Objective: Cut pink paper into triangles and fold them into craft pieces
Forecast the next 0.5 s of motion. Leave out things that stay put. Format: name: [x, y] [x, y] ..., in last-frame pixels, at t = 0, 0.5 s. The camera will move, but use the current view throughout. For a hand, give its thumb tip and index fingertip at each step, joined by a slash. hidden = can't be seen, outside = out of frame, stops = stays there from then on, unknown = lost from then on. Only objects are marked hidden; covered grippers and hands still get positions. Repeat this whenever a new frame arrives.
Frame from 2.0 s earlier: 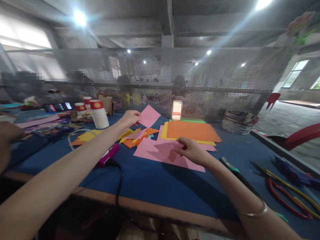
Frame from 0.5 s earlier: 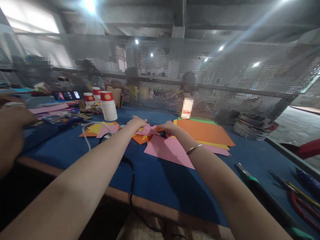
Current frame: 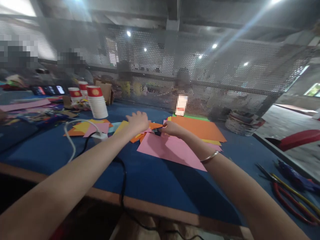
long pink paper strip: [171, 151] [179, 156]
left hand: [151, 123]/[147, 119] [164, 144]/[162, 142]
right hand: [159, 128]/[161, 127] [207, 161]/[203, 151]

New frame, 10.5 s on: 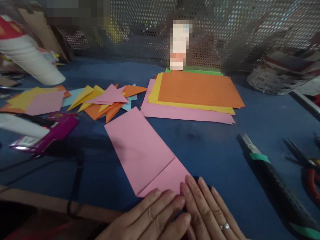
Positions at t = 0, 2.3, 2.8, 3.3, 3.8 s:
long pink paper strip: [146, 157] [144, 161] [152, 165] [161, 193] [166, 192]
left hand: [169, 234]/[185, 215] [127, 214]/[137, 200] [134, 219]/[139, 203] [127, 235]/[160, 224] [128, 226]/[157, 224]

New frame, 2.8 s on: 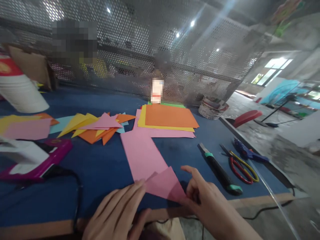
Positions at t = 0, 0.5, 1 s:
long pink paper strip: [149, 167] [158, 181] [160, 181]
left hand: [141, 205]/[145, 189] [139, 214]/[160, 200] [137, 212]/[158, 201]
right hand: [185, 193]/[180, 171] [178, 223]/[181, 180] unknown

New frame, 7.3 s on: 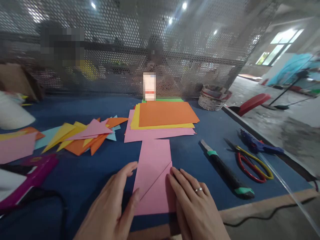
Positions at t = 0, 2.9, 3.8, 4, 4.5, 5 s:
long pink paper strip: [154, 177] [149, 172] [146, 176] [146, 174] stops
black and green utility knife: [225, 171] hidden outside outside outside outside
left hand: [136, 190]/[136, 166] [147, 188]/[153, 169] [163, 196]/[175, 178] [162, 194]/[174, 177] [161, 192]/[174, 177] [160, 192]/[170, 173]

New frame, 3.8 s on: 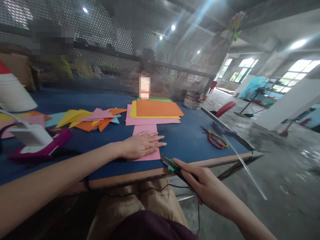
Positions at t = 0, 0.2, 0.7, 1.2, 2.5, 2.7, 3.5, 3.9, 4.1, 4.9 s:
long pink paper strip: [146, 141] [146, 141] [145, 141] [145, 141] [141, 145] [137, 146] [130, 149] stops
black and green utility knife: [182, 173] [181, 171] [177, 173] [177, 175] [177, 171] [177, 170] [175, 170] [172, 173] [170, 174] [167, 177]
left hand: [159, 150]/[166, 144] [158, 150]/[166, 144] [157, 149]/[165, 144] [156, 150]/[162, 142] [155, 134]/[154, 136] [156, 133]/[148, 136] [151, 157]/[161, 150] [151, 157]/[161, 150] unknown
right hand: [181, 169]/[172, 158] [179, 173]/[172, 159] [176, 174]/[169, 161] [175, 174]/[169, 161] [176, 171]/[168, 158] [175, 170]/[167, 158] [173, 172]/[166, 158] [171, 175]/[164, 161] [170, 175]/[163, 162] [167, 179]/[159, 162]

